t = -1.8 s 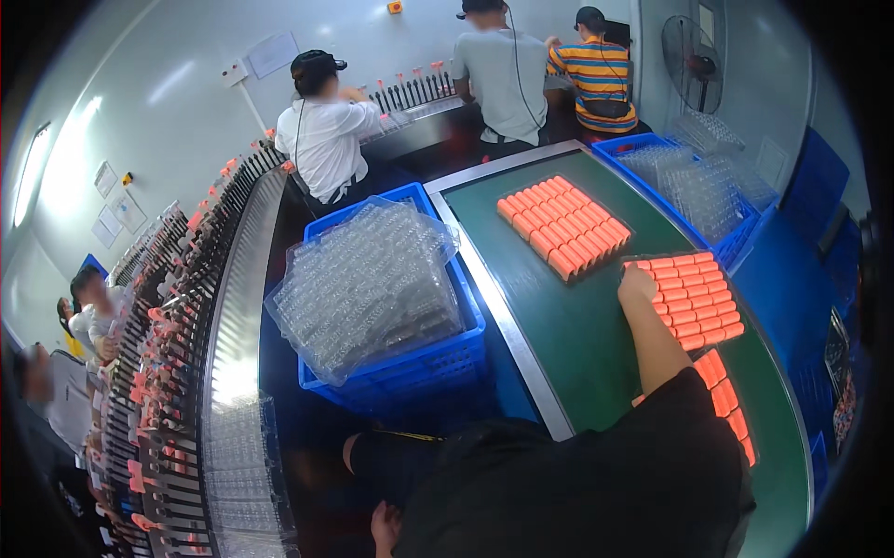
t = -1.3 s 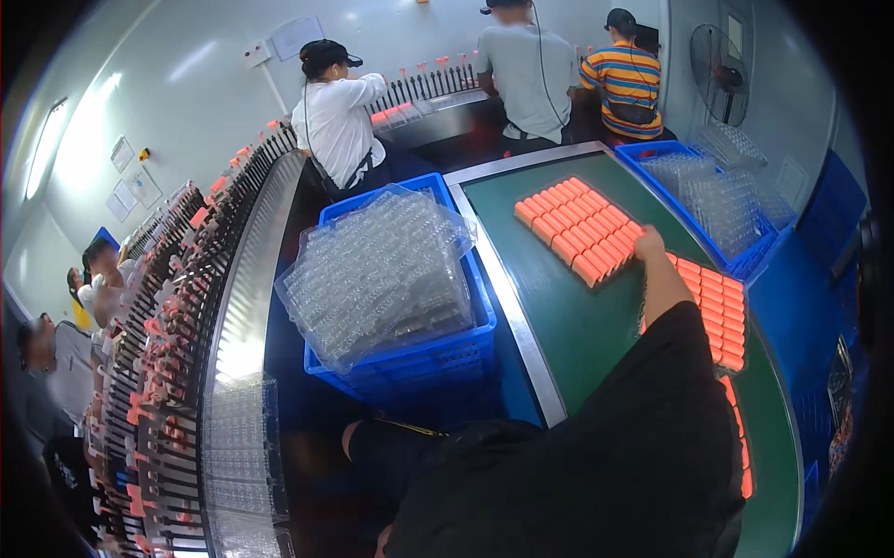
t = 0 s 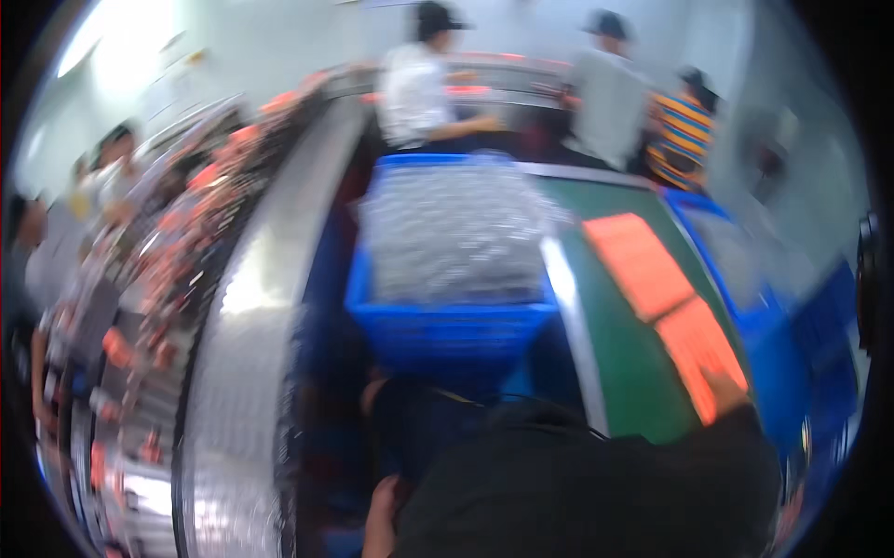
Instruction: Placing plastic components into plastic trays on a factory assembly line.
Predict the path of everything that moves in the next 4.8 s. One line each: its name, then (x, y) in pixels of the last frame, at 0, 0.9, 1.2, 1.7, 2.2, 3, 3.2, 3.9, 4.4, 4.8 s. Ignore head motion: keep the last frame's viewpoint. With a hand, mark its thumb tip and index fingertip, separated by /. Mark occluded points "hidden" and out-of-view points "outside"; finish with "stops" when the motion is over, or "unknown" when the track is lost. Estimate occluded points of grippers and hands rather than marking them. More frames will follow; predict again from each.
clear plastic tray: (289, 400) (289, 400) (209, 532) (220, 471) (228, 483) stops
orange plastic component: hidden (88, 372) (88, 372) (88, 372) (92, 402) (173, 508) (180, 497) (168, 490) (182, 514) (182, 514)
orange plastic component: hidden hidden hidden hidden (182, 190) (114, 385) (100, 383) (145, 447) (181, 484) (181, 484)
orange plastic component: hidden hidden hidden hidden hidden hidden hidden (110, 383) (114, 430) (93, 473)
orange plastic component: hidden hidden hidden hidden hidden hidden hidden (115, 337) (114, 393) (135, 440)
left hand: (400, 479)/(405, 478) (356, 523)/(348, 518) (282, 541)/(252, 539) (276, 477)/(242, 475) (126, 396)/(113, 387) (200, 505)/(179, 498) (200, 496)/(187, 491) (169, 472)/(159, 465) (124, 443)/(118, 438) (104, 487)/(92, 474)
right hand: (699, 371)/(709, 357) (277, 441)/(257, 423) (276, 381)/(257, 353) (271, 350)/(264, 339) (384, 486)/(383, 483) (120, 397)/(115, 381) (112, 415)/(99, 398) (195, 477)/(182, 475) (124, 398)/(127, 383) (148, 436)/(131, 430)

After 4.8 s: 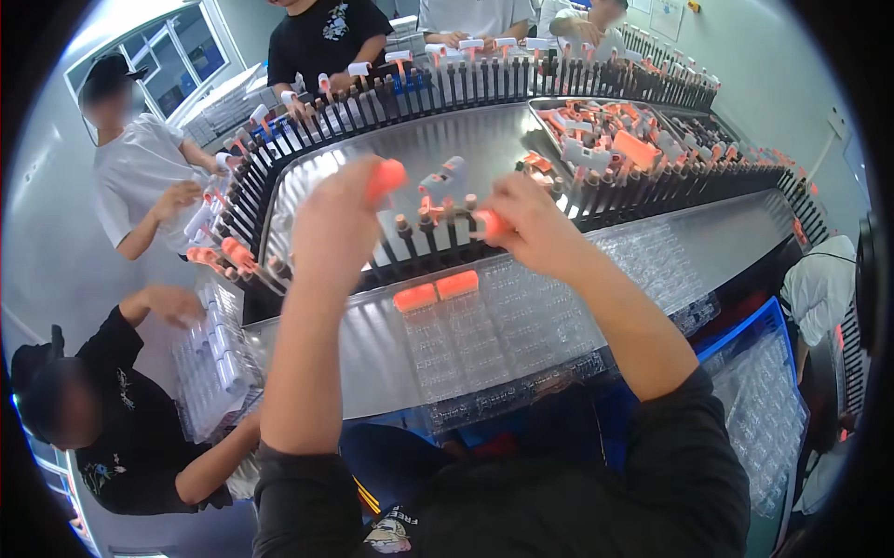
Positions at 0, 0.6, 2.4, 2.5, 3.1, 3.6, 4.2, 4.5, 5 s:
orange plastic component: (387, 176) (504, 263) (493, 269) stops
orange plastic component: (489, 223) (525, 260) (541, 262) stops
left hand: (377, 197)/(380, 172) (500, 270)/(497, 257) (386, 350)/(382, 348) (382, 352)/(379, 350) (364, 355)/(356, 346) (369, 353)/(361, 344) stops
right hand: (494, 233)/(487, 209) (529, 263)/(521, 252) (541, 399)/(548, 398) (539, 396)/(547, 396) (555, 393)/(556, 391) (571, 397)/(575, 394) stops

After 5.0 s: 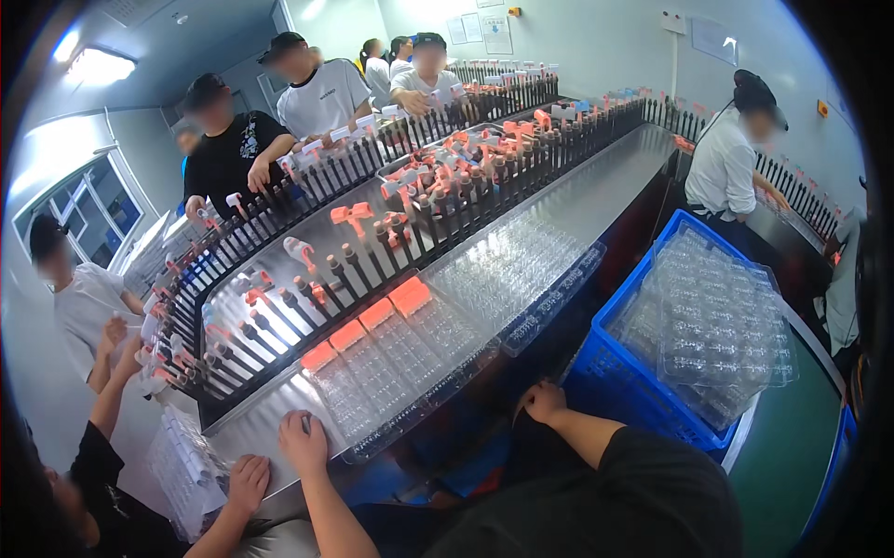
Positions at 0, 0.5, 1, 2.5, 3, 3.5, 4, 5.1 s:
left hand: (313, 422)/(306, 418) (313, 422)/(305, 417) (312, 420)/(305, 417) (317, 410)/(310, 411) (314, 411)/(307, 413) (314, 412)/(306, 413) (312, 413)/(306, 414) (407, 493)/(500, 470)
right hand: (527, 401)/(531, 397) (528, 401)/(531, 395) (528, 401)/(531, 395) (387, 319)/(358, 308) (394, 323)/(375, 309) (386, 335)/(383, 308) (383, 341)/(366, 330) (376, 344)/(364, 335)

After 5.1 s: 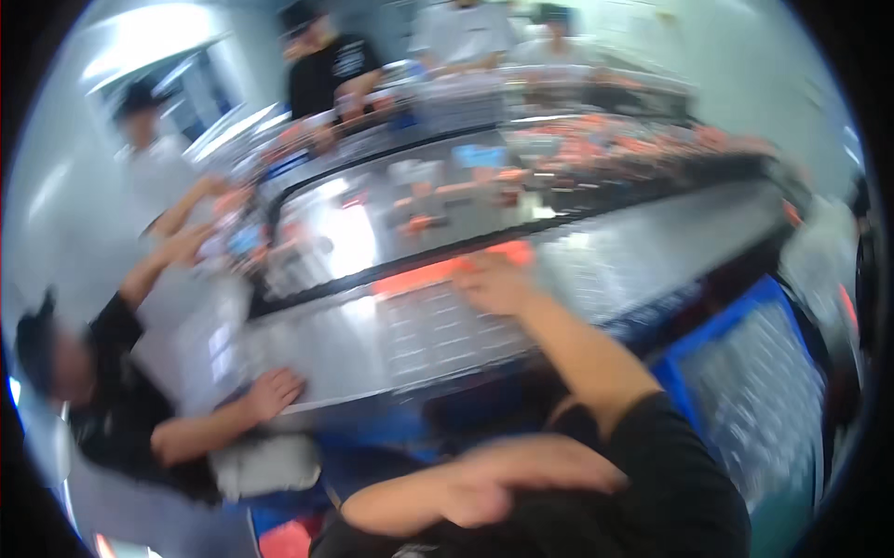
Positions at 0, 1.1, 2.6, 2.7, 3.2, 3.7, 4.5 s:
right hand: (468, 292)/(458, 279) (489, 290)/(475, 268) (487, 294)/(474, 271) (483, 291)/(470, 268) (473, 291)/(464, 265) stops

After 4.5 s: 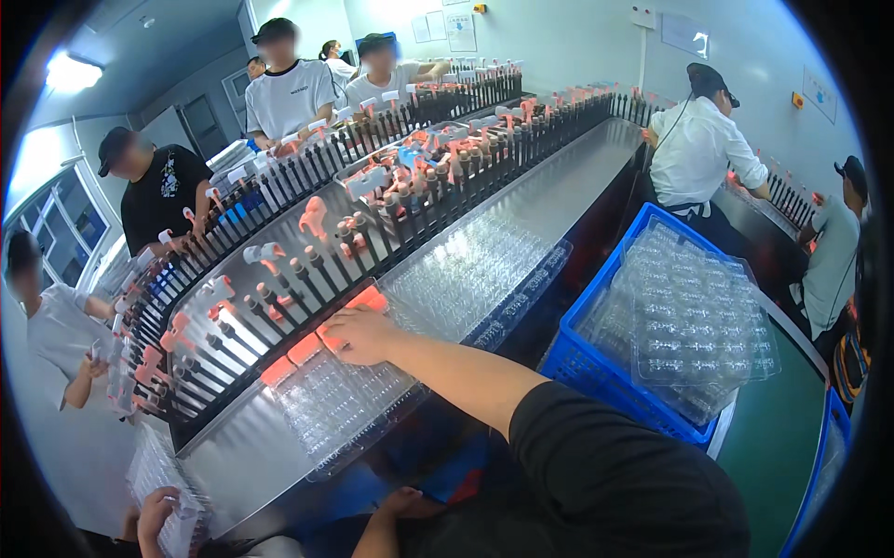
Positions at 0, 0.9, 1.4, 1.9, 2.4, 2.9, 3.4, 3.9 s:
right hand: (341, 354)/(325, 333) (341, 355)/(322, 334) (342, 353)/(327, 333) (342, 351)/(332, 340) (345, 351)/(331, 337) (336, 362)/(323, 354) (339, 360)/(326, 347) (341, 357)/(327, 340)

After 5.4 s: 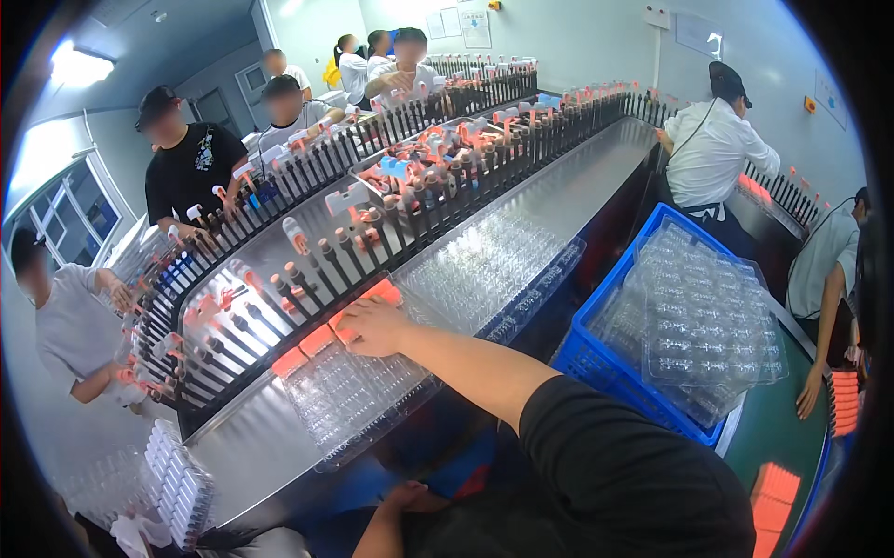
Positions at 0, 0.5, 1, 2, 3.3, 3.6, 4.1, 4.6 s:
right hand: (352, 348)/(340, 329) (349, 349)/(339, 330) (350, 346)/(339, 330) (348, 346)/(340, 335) (525, 408)/(527, 389) (518, 401)/(522, 384) (503, 417)/(510, 395) (503, 418)/(511, 394)

